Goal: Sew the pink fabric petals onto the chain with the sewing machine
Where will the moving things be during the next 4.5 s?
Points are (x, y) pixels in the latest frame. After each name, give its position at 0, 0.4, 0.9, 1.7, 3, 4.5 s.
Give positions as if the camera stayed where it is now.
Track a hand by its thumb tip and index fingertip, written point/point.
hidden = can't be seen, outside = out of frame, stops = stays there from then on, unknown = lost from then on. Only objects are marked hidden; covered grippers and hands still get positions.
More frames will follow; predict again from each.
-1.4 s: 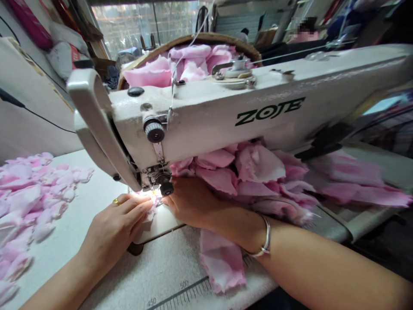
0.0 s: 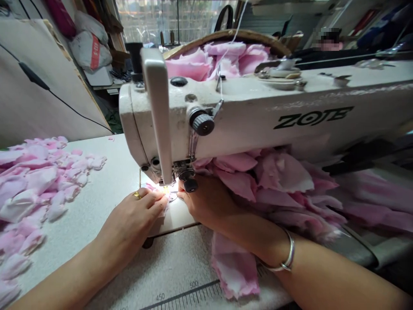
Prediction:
left hand: (161, 212)/(170, 200) (162, 207)/(169, 198) (165, 209)/(166, 203) (161, 195)/(157, 196) (162, 210)/(171, 203) (159, 196)/(158, 198)
right hand: (181, 190)/(183, 193) (184, 187)/(180, 187) (182, 192)/(183, 193) (181, 198)/(181, 197) (185, 195)/(180, 197) (182, 193)/(181, 198)

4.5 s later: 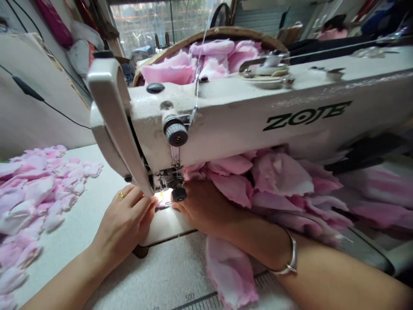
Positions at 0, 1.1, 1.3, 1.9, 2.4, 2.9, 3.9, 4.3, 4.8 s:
metal tweezers: (171, 203) (174, 199) (173, 201) (173, 198) (173, 197) (167, 201) (164, 213) (163, 217) (165, 214)
left hand: (152, 203)/(152, 205) (155, 213)/(163, 206) (155, 216)/(165, 205) (153, 214)/(165, 203) (154, 211)/(164, 204) (147, 201)/(149, 202) (149, 205)/(152, 194) (19, 241)/(36, 242) (30, 241)/(26, 249)
right hand: (177, 199)/(177, 203) (178, 198)/(179, 202) (178, 199)/(180, 204) (177, 196)/(182, 201) (177, 197)/(181, 201) (175, 200)/(179, 202) (168, 212)/(171, 214) (168, 212)/(168, 220) (168, 212)/(171, 217)

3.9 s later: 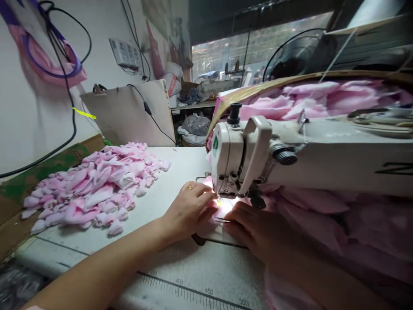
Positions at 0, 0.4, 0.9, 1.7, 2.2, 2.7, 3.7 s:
small pink fabric petal: (216, 211) (208, 203) (208, 203) (208, 203) (208, 203) hidden hidden
small pink fabric petal: hidden hidden (134, 195) (213, 216) (212, 217) (220, 214) (226, 217)
metal tweezers: (224, 220) (226, 221) (226, 221) (235, 222) (235, 222) (238, 219) (241, 222)
left hand: (217, 206)/(220, 199) (137, 194)/(140, 199) (139, 197)/(135, 201) (215, 219)/(211, 216) (213, 217)/(211, 217) (218, 208)/(219, 205) (210, 205)/(214, 207)
right hand: (229, 221)/(230, 224) (234, 220)/(231, 227) (231, 220)/(231, 226) (234, 220)/(229, 219) (232, 222)/(227, 219) (239, 220)/(244, 228) (243, 226)/(249, 233)

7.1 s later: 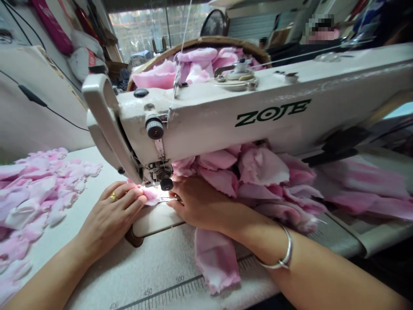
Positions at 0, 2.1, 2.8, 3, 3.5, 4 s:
left hand: (141, 206)/(146, 201) (150, 213)/(162, 201) (148, 203)/(151, 199) (145, 200)/(146, 199) (146, 205)/(156, 199) (149, 209)/(162, 200)

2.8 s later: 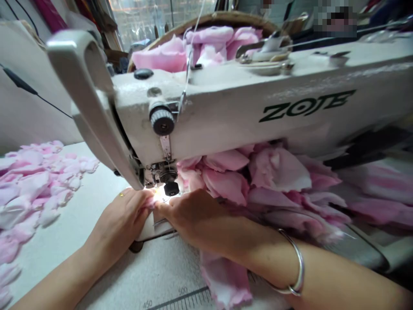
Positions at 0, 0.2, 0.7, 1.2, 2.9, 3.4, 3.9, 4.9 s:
left hand: (148, 204)/(152, 200) (145, 200)/(146, 200) (146, 207)/(157, 200) (150, 211)/(164, 201) (142, 205)/(149, 198) (143, 208)/(158, 205) (149, 208)/(161, 203) (149, 210)/(161, 202)
right hand: (177, 210)/(168, 214) (167, 211)/(161, 214) (175, 221)/(169, 224) (183, 218)/(173, 219) (168, 211)/(158, 207) unknown

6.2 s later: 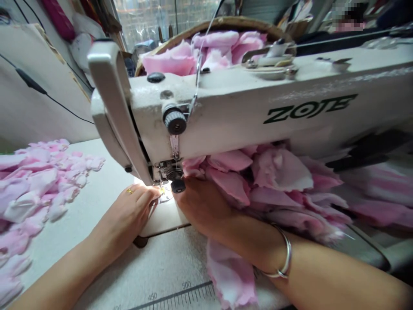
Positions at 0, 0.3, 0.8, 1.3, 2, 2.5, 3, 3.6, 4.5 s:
left hand: (153, 200)/(159, 200) (134, 191)/(141, 191) (146, 215)/(162, 216) (147, 203)/(149, 195) (155, 202)/(159, 196) (153, 206)/(162, 198) (148, 208)/(167, 199) (152, 197)/(155, 198) (154, 206)/(165, 201)
right hand: (185, 190)/(178, 193) (189, 194)/(184, 196) (179, 197)/(177, 200) (191, 193)/(186, 198) (183, 190)/(178, 195) (183, 189)/(182, 195) (185, 187)/(181, 194) (181, 189)/(180, 195) (181, 191)/(183, 196)

